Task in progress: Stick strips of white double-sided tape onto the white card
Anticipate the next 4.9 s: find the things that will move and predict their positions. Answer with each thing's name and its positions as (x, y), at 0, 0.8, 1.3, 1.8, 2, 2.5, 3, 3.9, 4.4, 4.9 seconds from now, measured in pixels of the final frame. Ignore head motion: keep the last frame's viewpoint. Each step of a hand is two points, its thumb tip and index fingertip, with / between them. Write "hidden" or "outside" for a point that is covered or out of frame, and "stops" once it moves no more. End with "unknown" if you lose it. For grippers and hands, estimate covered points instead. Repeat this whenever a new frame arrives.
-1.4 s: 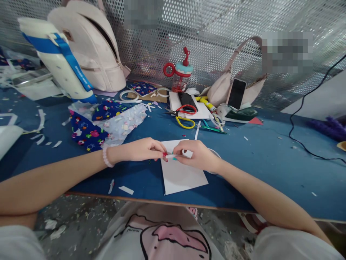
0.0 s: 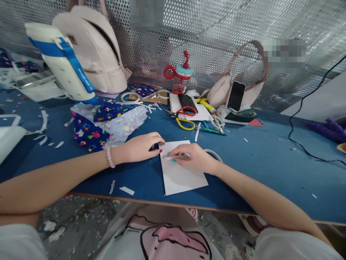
left hand: (162, 150)/(165, 146) (164, 157)/(165, 158) (163, 153)/(163, 152) (161, 151)/(164, 149) (161, 155)/(164, 151) stops
right hand: (175, 158)/(169, 160) (176, 158)/(171, 159) (175, 159)/(171, 161) (172, 159)/(169, 162) (171, 159)/(168, 162) stops

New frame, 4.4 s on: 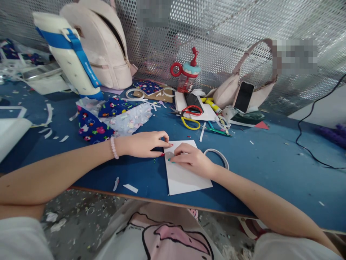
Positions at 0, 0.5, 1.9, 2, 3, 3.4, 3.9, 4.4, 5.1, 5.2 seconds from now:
roll of white double-sided tape: (216, 161) (216, 161) (216, 161) (216, 161) (215, 161) (220, 148) (229, 150) stops
left hand: (163, 154)/(171, 149) (163, 154)/(171, 149) (163, 157)/(170, 150) (163, 157)/(169, 151) (165, 160)/(167, 165) (167, 161)/(166, 165) (169, 162)/(170, 166) (171, 162)/(179, 163) (175, 160)/(188, 161) (176, 158)/(191, 160)
right hand: (175, 160)/(169, 163) (175, 160)/(170, 164) (174, 161)/(168, 165) (174, 161)/(168, 164) (216, 175)/(218, 171) (223, 150)/(221, 152) (221, 148)/(222, 153) (222, 149)/(224, 155) (221, 147)/(222, 152) (220, 147)/(221, 153)

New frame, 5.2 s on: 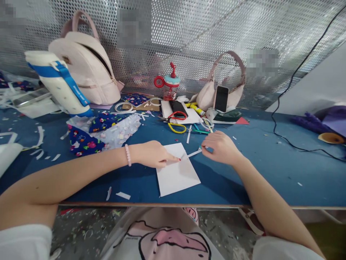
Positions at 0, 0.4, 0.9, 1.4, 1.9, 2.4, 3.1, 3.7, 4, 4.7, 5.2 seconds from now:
white card: (176, 169) (176, 169) (176, 169) (176, 170) (175, 154) (172, 150) (169, 152) (170, 149) (170, 148) (168, 144) (168, 143)
roll of white double-sided tape: (210, 147) (210, 149) (208, 150) (205, 154) hidden hidden hidden hidden hidden (195, 157) (195, 157)
left hand: (166, 161)/(180, 161) (168, 161)/(186, 159) (174, 157)/(177, 143) (168, 160)/(164, 147) (170, 115)/(176, 128) (164, 154)/(163, 158) (161, 153)/(157, 160) (161, 152)/(157, 158) (161, 152)/(157, 158) (159, 149)/(156, 155) (160, 147)/(158, 154)
right hand: (204, 146)/(206, 151) (202, 147)/(206, 152) (201, 150)/(207, 155) (194, 157)/(195, 155) (191, 149)/(199, 152) (192, 146)/(196, 146) (194, 152)/(193, 154) (193, 154)/(193, 159) (192, 157)/(192, 162) (187, 164)/(187, 171) (188, 172)/(187, 179)

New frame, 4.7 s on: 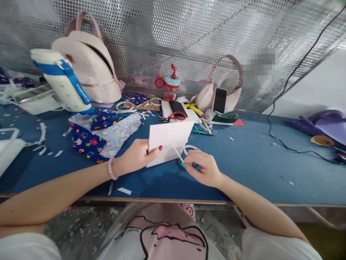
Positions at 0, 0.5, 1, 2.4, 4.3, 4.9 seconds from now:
white card: (168, 143) (168, 142) (168, 140) (171, 147) (168, 148) (157, 154)
roll of white double-sided tape: (193, 154) (193, 154) (193, 154) (193, 154) (193, 154) (184, 142)
left hand: (160, 147)/(156, 153) (161, 146)/(158, 152) (161, 145)/(156, 153) (162, 150)/(156, 160) (159, 147)/(155, 157) (141, 159)/(156, 160)
right hand: (186, 162)/(186, 168) (187, 168)/(186, 175) (195, 157)/(196, 163) (194, 148)/(198, 154) (192, 148)/(190, 148) (186, 155)/(180, 139)

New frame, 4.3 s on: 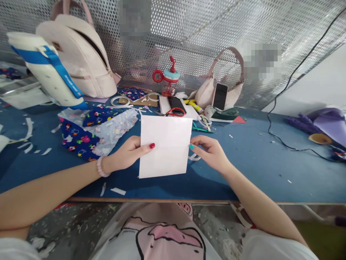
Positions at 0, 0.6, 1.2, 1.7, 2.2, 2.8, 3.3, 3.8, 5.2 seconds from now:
white card: (165, 147) (153, 153) (148, 159) (141, 144) (138, 139) (139, 140) stops
roll of white double-sided tape: (196, 152) (182, 140) (194, 153) (195, 157) (195, 157) (188, 175) (185, 182) stops
teal craft knife: (202, 130) (202, 130) (202, 130) (200, 132) (198, 134) (187, 157) (170, 150) (154, 142) (154, 142)
left hand: (155, 146)/(151, 155) (136, 158)/(153, 159) (155, 179)/(152, 167) (126, 158)/(148, 152) (149, 157)/(154, 139) (141, 159)/(152, 142) stops
right hand: (190, 147)/(188, 146) (184, 153)/(178, 137) (190, 158)/(198, 163) (204, 135)/(199, 131) (201, 136)/(197, 136) (190, 157)/(184, 161) (177, 149)/(171, 149) (161, 140)/(160, 141) (161, 139)/(159, 141)

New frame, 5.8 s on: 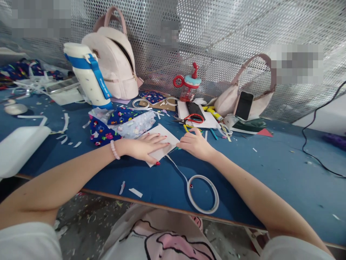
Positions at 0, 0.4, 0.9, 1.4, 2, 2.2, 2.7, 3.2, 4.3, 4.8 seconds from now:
white card: (157, 144) (157, 144) (157, 144) (157, 144) (157, 144) (157, 144) (157, 144) (158, 144) (167, 125) (165, 124)
teal craft knife: (176, 147) (174, 147) (174, 148) (175, 148) (177, 147) (180, 148) (184, 148) (188, 146) (199, 140) (199, 140)
left hand: (158, 164)/(169, 144) (158, 164)/(168, 144) (158, 163)/(168, 145) (157, 163)/(169, 145) (157, 164)/(169, 144) (158, 164)/(168, 144) (158, 165)/(167, 138) (160, 165)/(168, 135) (165, 152)/(171, 120) (163, 150)/(169, 118)
right hand: (179, 145)/(177, 147) (178, 146)/(176, 147) (178, 145)/(176, 147) (179, 146)/(176, 147) (181, 146)/(178, 147) (182, 145)/(181, 147) (187, 146)/(190, 149) (187, 145)/(192, 147) (179, 151)/(179, 152) (181, 150)/(179, 151)

